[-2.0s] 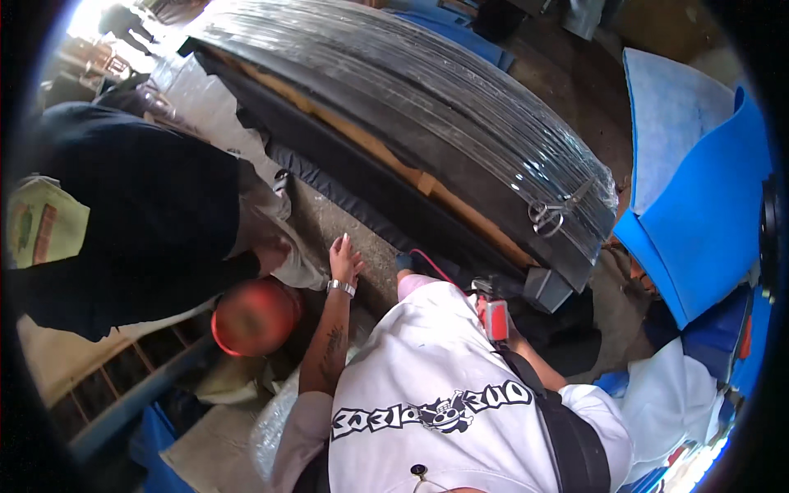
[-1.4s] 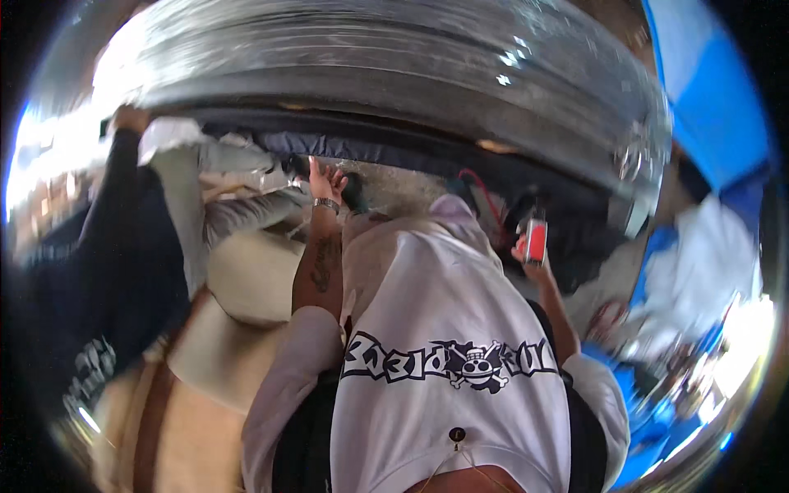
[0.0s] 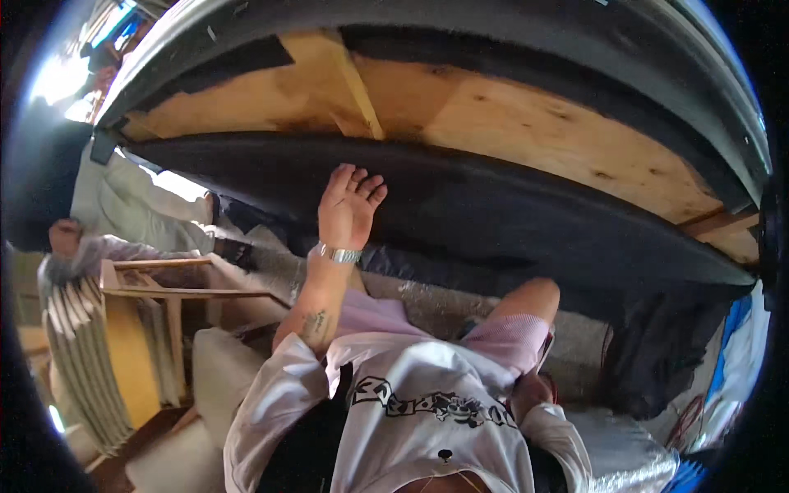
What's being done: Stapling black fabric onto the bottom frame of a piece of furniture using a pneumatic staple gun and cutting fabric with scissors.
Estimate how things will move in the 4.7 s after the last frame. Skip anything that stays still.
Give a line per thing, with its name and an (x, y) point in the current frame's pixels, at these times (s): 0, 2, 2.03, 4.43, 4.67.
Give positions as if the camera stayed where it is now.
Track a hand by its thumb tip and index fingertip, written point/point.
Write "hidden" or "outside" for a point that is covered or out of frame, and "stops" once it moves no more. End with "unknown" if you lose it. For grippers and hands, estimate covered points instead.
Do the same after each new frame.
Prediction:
red pneumatic staple gun: (545, 385) hidden hidden (592, 310) (655, 296)
black fabric sheet: (432, 216) (507, 176) (536, 177) (632, 176) (665, 213)
left hand: (340, 169)/(347, 170) (663, 20)/(658, 1) (664, 35)/(659, 15) unknown

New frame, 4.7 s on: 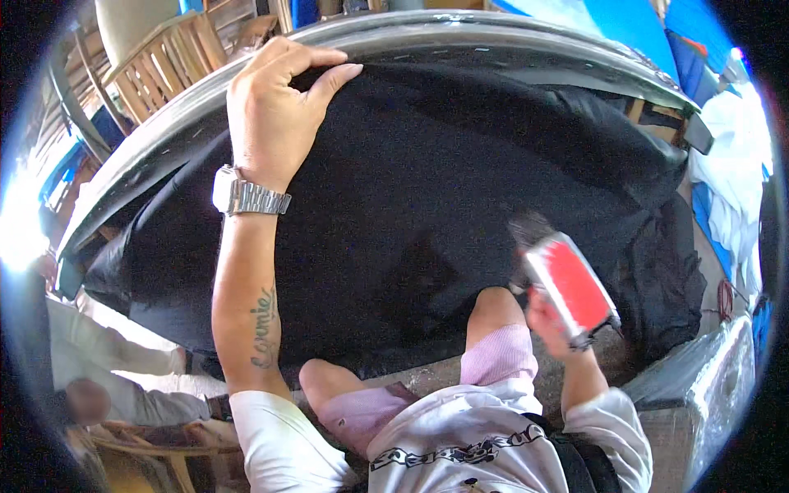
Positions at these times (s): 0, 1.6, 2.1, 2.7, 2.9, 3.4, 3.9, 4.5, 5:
red pneumatic staple gun: (562, 281) (492, 381) (503, 385) (514, 390) stops
black fabric sheet: (394, 210) (480, 145) (385, 134) (487, 168) (574, 141) (658, 86) (532, 107) (625, 169) (609, 149)
left hand: (349, 70)/(334, 56) (275, 51)/(287, 3) (279, 49)/(269, 25) (265, 45)/(234, 38) (303, 20)/(259, 16) (336, 23)/(281, 4) (549, 7)/outside (607, 50)/(612, 40) (574, 12)/outside
right hand: (548, 295)/(537, 285) (467, 387)/(481, 378) (596, 236)/(553, 223) (627, 167)/(657, 139) (604, 177)/(639, 162) (710, 67)/(709, 66) unknown

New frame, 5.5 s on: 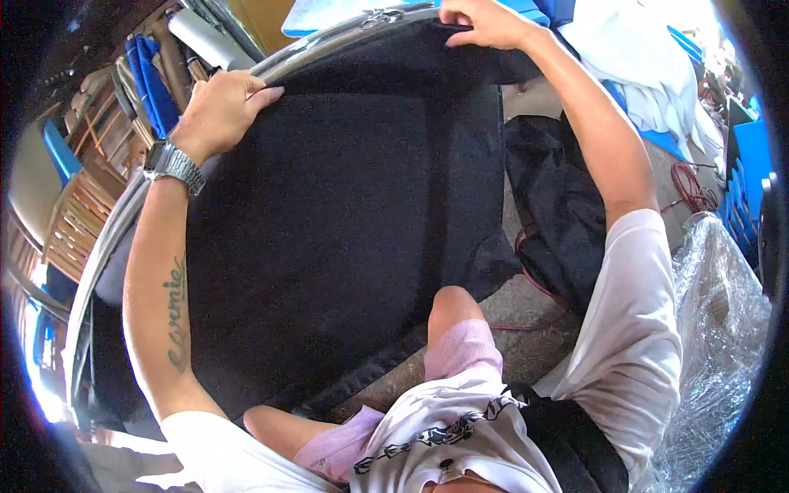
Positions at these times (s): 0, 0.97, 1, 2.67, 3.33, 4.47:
black fabric sheet: (339, 222) (394, 182) (394, 179) (416, 172) (447, 159) (489, 103)
left hand: (274, 95)/(259, 95) (442, 34)/(423, 36) (441, 30)/(423, 32) (461, 17)/(450, 18) (484, 32)/(474, 29) (500, 11)/(492, 8)
right hand: (449, 47)/(446, 18) (493, 46)/(493, 35) (494, 42)/(494, 34) (484, 25)/(481, 18) (501, 33)/(497, 28) (535, 24)/(545, 17)

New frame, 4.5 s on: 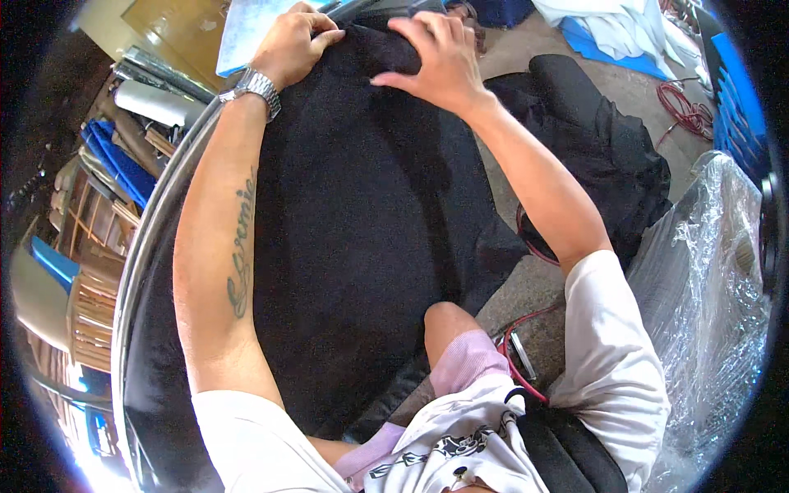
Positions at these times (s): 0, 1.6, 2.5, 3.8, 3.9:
red pneumatic staple gun: (518, 355) (518, 355) (510, 345) (538, 426) (538, 426)
black fabric sheet: (339, 234) (372, 210) (374, 173) (359, 338) (380, 340)
left hand: (336, 33)/(328, 31) (380, 25)/(361, 22) (385, 21)/(384, 18) (429, 139)/(405, 108) (452, 133)/(431, 118)
right hand: (378, 42)/(398, 15) (386, 15)/(385, 13) (512, 321)/(528, 306) (479, 79)/(472, 64) (500, 90)/(488, 74)

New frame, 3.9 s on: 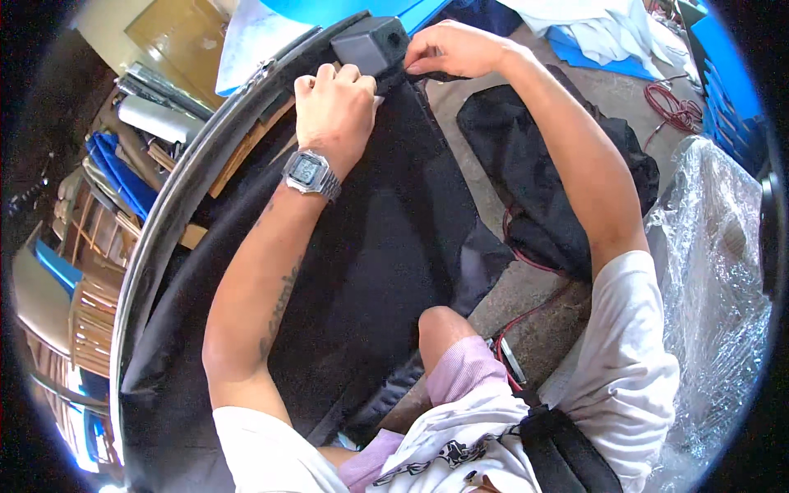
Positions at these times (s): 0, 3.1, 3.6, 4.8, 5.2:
red pneumatic staple gun: (508, 360) (520, 347) (499, 164) (422, 81) (410, 81)
black fabric sheet: (339, 259) (410, 164) (415, 112) (350, 198) (339, 204)
left hand: (378, 102)/(364, 94) (378, 32)/(378, 27) outside (298, 148)/(284, 145) (275, 148)/(267, 156)
right hand: (412, 72)/(406, 63) (513, 330)/(521, 315) (499, 157)/(501, 159) (412, 94)/(410, 88) (396, 97)/(396, 95)

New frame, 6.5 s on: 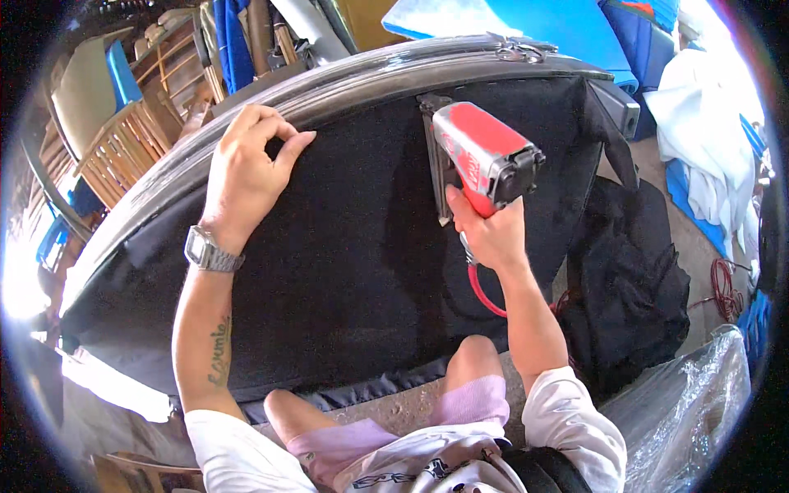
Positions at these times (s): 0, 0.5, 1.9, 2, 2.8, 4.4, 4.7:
red pneumatic staple gun: (481, 160) (361, 190) (143, 280) (139, 278) (115, 296) (748, 336) hidden
black fabric sheet: (345, 253) (271, 273) (133, 313) stops
left hand: (308, 138)/(288, 138) (226, 172)/(210, 172) (66, 221)/(100, 203) (66, 222)/(99, 204) (64, 238)/(86, 221) outside outside
right hand: (451, 195)/(453, 180) (343, 230)/(351, 221) (145, 299)/(149, 290) (143, 299)/(146, 291) (123, 316)/(117, 299) (732, 298)/(745, 331) (726, 280)/(737, 304)

